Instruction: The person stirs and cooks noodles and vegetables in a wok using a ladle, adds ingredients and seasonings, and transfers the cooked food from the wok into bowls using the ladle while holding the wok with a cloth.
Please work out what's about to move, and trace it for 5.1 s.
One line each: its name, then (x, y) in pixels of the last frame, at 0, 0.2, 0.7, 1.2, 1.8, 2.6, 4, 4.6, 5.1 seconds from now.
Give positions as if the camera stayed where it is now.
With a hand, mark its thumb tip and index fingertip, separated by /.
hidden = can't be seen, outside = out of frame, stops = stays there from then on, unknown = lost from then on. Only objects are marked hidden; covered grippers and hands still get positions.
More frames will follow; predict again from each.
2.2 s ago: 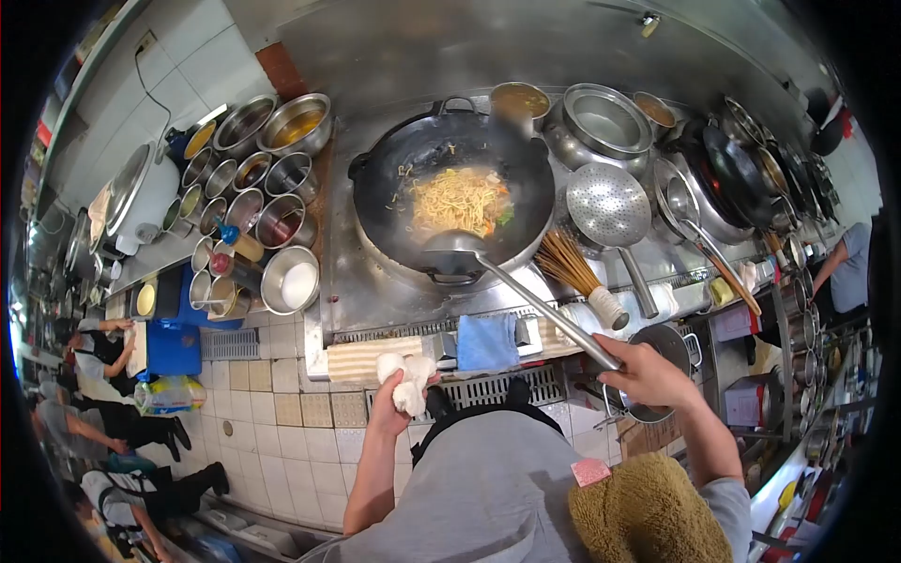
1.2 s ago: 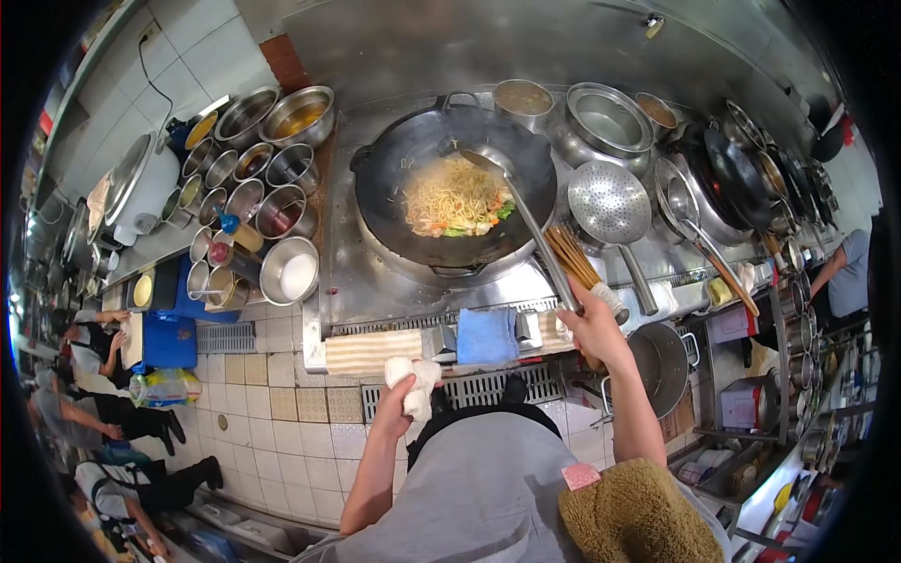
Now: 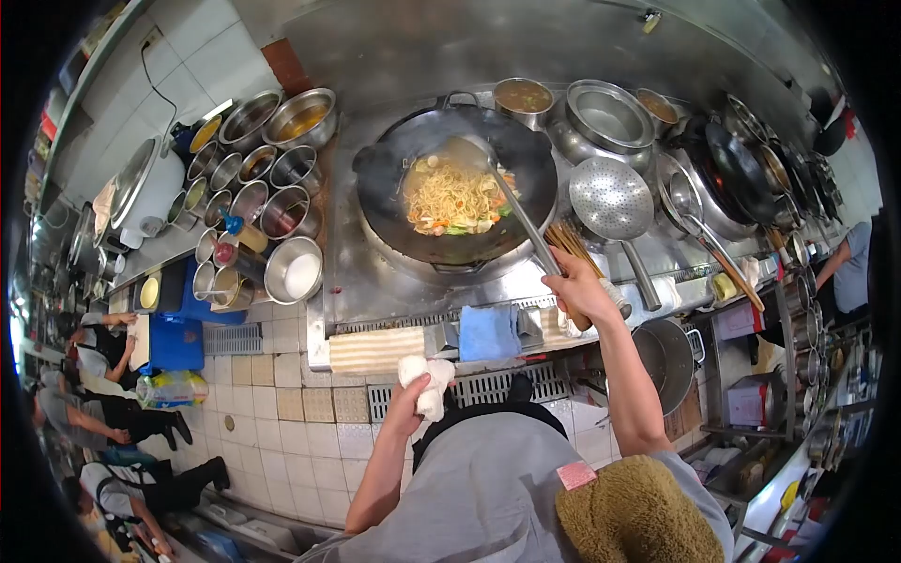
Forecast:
long steel ladle with wooden grip: (512, 204) (506, 208) (511, 204) (634, 269) (630, 283) stops
white folded cloth: (428, 383) (426, 384) (422, 387) (426, 379) (434, 396) (432, 401) (420, 330) (430, 291) (447, 277)
left hand: (428, 376)/(432, 361) (426, 377)/(431, 364) (421, 382)/(429, 367) (423, 372)/(435, 361) (432, 388)/(440, 376) (419, 390)/(441, 387) (410, 326)/(421, 302) (414, 269)/(447, 281) (446, 265)/(453, 267)
right hand: (544, 281)/(544, 250) (543, 282)/(542, 250) (558, 283)/(558, 244) (635, 340)/(651, 315) (529, 376)/(537, 363) (530, 372)/(533, 358) (553, 420)/(562, 414) (547, 452)/(558, 450) (552, 457)/(561, 456)

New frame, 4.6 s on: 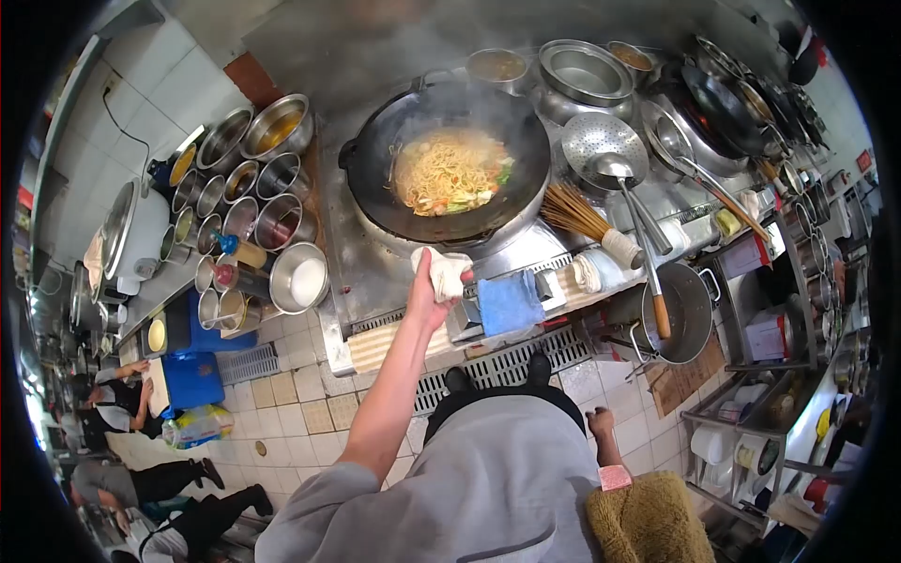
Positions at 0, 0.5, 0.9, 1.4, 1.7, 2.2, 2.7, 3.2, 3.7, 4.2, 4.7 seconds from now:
long steel ladle with wooden grip: (638, 232) (638, 232) (638, 232) (638, 232) (638, 232) (638, 232) (638, 232) (638, 232) (638, 232) (636, 220) (395, 115)
large black wok with noodles: (446, 162) (449, 165) (458, 196) (463, 201) (460, 183) (464, 196) (466, 203) (462, 191) (453, 174) (447, 161) (447, 161)
white folded cloth: (443, 270) (458, 253) (465, 283) (470, 304) (475, 304) (479, 328) (484, 325) (471, 295) (460, 268) (443, 273) (395, 330)
left hand: (424, 250)/(458, 257) (455, 241)/(462, 241) (461, 251)/(470, 251) (466, 288)/(476, 286) (469, 284)/(478, 283) (473, 302)/(482, 298) (478, 301)/(486, 300) (469, 278)/(477, 277) (456, 255)/(464, 255) (433, 254)/(445, 258) (404, 324)/(394, 322)
right hand: (584, 415)/(594, 411) (589, 419)/(598, 417) (593, 412)/(599, 410) (590, 411)/(596, 406) (589, 405)/(594, 400) (593, 401)/(598, 396) (593, 394)/(600, 389) (602, 392)/(604, 389) (685, 325)/(680, 327) (652, 296)/(659, 284) (428, 195)/(427, 178)

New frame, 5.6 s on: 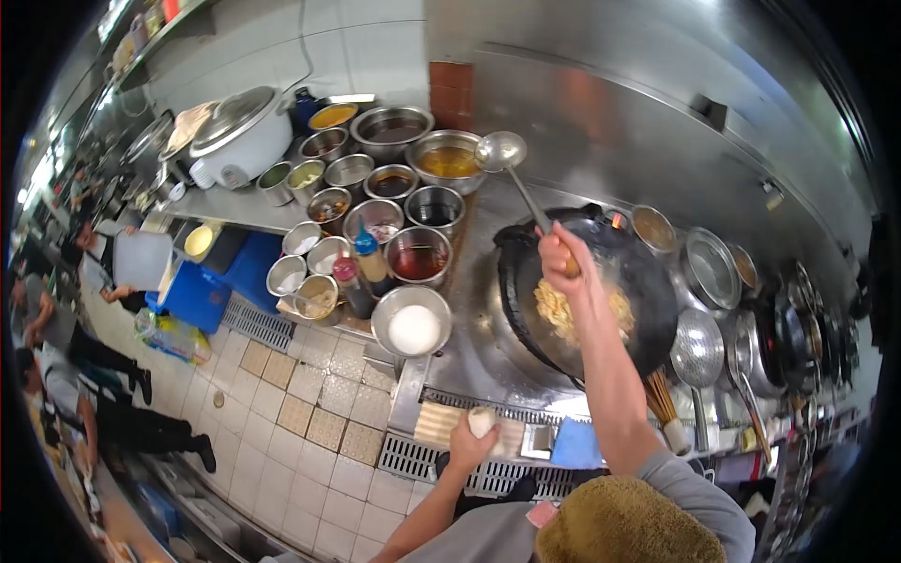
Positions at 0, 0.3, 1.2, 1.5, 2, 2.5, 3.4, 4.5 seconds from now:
long steel ladle with wooden grip: (527, 197) (635, 321) (661, 341) (613, 346) (668, 435) (678, 439) (681, 424) (702, 434)
large black wok with noodles: (588, 296) (588, 296) (588, 296) (588, 296) (588, 296) (588, 296) (589, 297) (592, 321)
white folded cloth: (481, 421) (481, 421) (483, 422) (483, 421) (478, 438) (516, 442) (577, 384) (575, 421)
left hand: (499, 426)/(480, 414) (494, 423)/(479, 414) (495, 421)/(482, 411) (496, 421)/(482, 411) (483, 427)/(478, 418) (519, 435)/(524, 429) (577, 370)/(581, 375) (573, 407)/(583, 409)
right hand: (556, 225)/(548, 234) (650, 392)/(650, 390) (646, 401)/(647, 385) (637, 415)/(637, 396) (687, 513)/(691, 482) (687, 515)/(698, 485) (642, 522)/(655, 494) (671, 491)/(680, 485)

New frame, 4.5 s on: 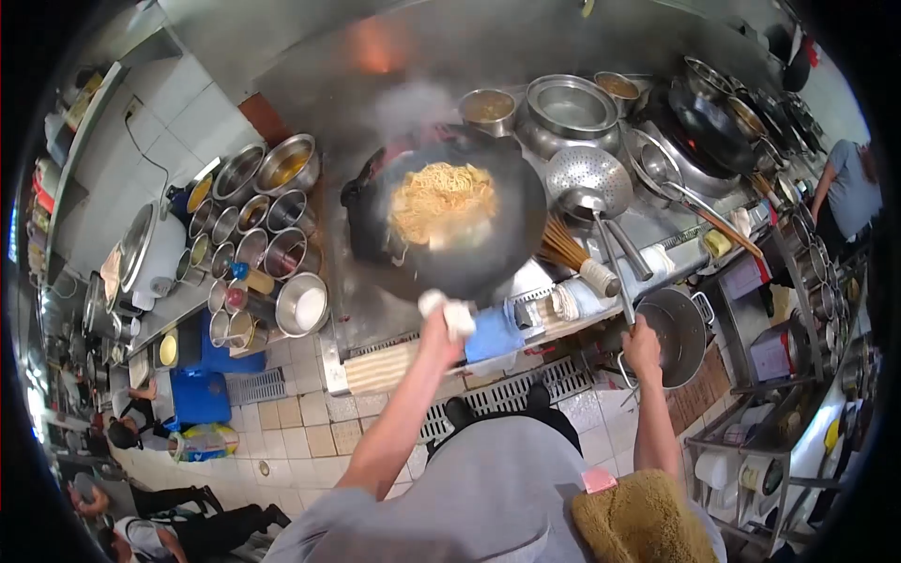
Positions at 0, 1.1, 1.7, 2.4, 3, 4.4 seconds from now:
long steel ladle with wooden grip: (614, 260) (612, 262) (612, 262) (612, 262) (612, 259) (462, 218)
large black wok with noodles: (446, 218) (444, 235) (439, 211) (446, 230) (443, 212) (424, 201)
white folded cloth: (450, 312) (436, 308) (444, 299) (437, 309) (446, 306) (404, 397)
left hand: (440, 301)/(450, 298) (431, 295)/(444, 297) (443, 296)/(450, 296) (438, 298)/(444, 299) (442, 296)/(450, 297) (398, 388)/(411, 381)
right hand: (626, 337)/(635, 326) (584, 426)/(585, 435) (584, 425)/(587, 426) (649, 371)/(640, 377) (623, 337)/(631, 333) (488, 265)/(489, 255)

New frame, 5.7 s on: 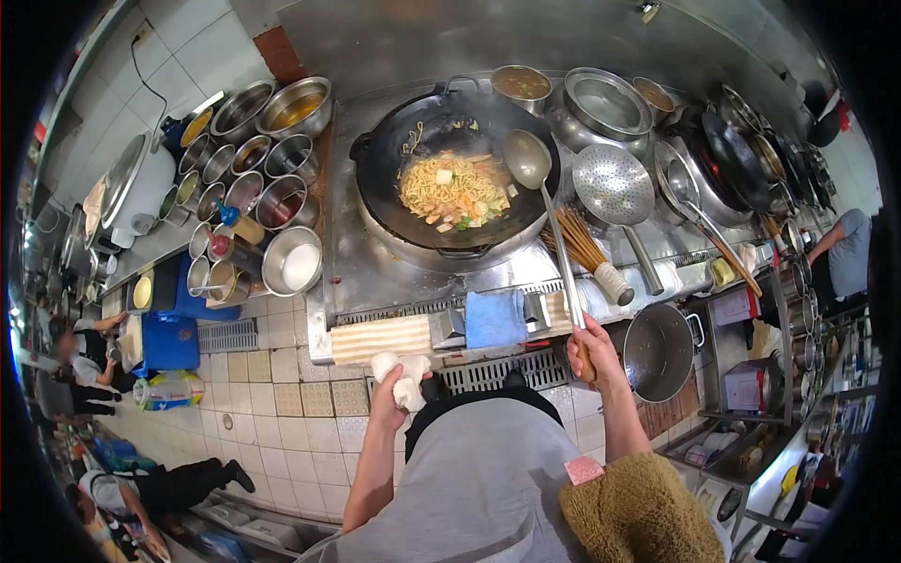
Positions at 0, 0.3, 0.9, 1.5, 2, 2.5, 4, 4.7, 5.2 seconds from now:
long steel ladle with wooden grip: (555, 228) (555, 229) (524, 240) (523, 232) (531, 211) (523, 213) (507, 224) (511, 193) (525, 185)
left hand: (398, 366)/(415, 361) (401, 369)/(414, 362) (391, 375)/(404, 368) (399, 373)/(412, 364) (400, 371)/(413, 363) (394, 378)/(409, 369) (399, 384)/(417, 376) (399, 374)/(417, 365) (395, 370)/(413, 363)
right hand: (575, 328)/(571, 315) (570, 328)/(568, 310) (570, 292)/(550, 288) (554, 326)/(546, 302) (567, 308)/(564, 276) (572, 242)/(558, 246) (557, 260)/(534, 264) (575, 297)/(573, 253) (572, 279)/(570, 241)

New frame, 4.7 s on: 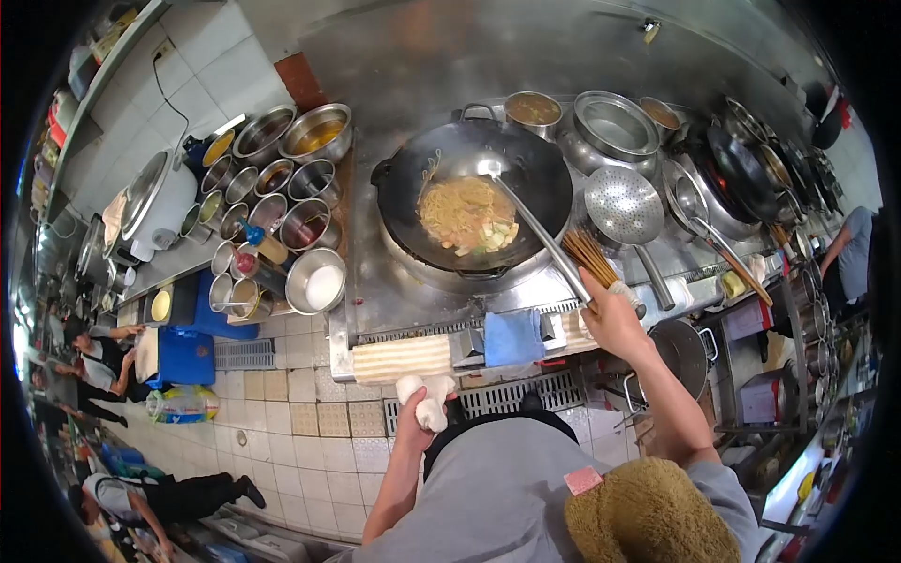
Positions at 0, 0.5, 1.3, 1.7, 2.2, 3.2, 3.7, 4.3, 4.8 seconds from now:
long steel ladle with wooden grip: (527, 215) (539, 208) (548, 217) (496, 235) (546, 294) (559, 255) (550, 277) (533, 249) (540, 251)
large black wok with noodles: (474, 196) (474, 196) (474, 196) (477, 192) (483, 212) (478, 197) (478, 194) (486, 225) (483, 228)
white folded cloth: (428, 398) (423, 397) (464, 288) (470, 278) (483, 300) (470, 284) (469, 278) (477, 352) (475, 349)
left hand: (421, 389)/(438, 382) (416, 386)/(433, 380) (447, 267)/(475, 277) (462, 254)/(476, 266) (477, 286)/(487, 287) (469, 272)/(474, 273) (467, 265)/(473, 266) (480, 333)/(481, 329) (475, 326)/(481, 319)
right hand: (589, 312)/(586, 271) (586, 295)/(583, 260) (573, 288)/(575, 258) (574, 296)/(562, 261) (645, 381)/(633, 344) (609, 343)/(608, 306) (597, 383)/(594, 344) (591, 341)/(590, 303) (603, 350)/(600, 309)

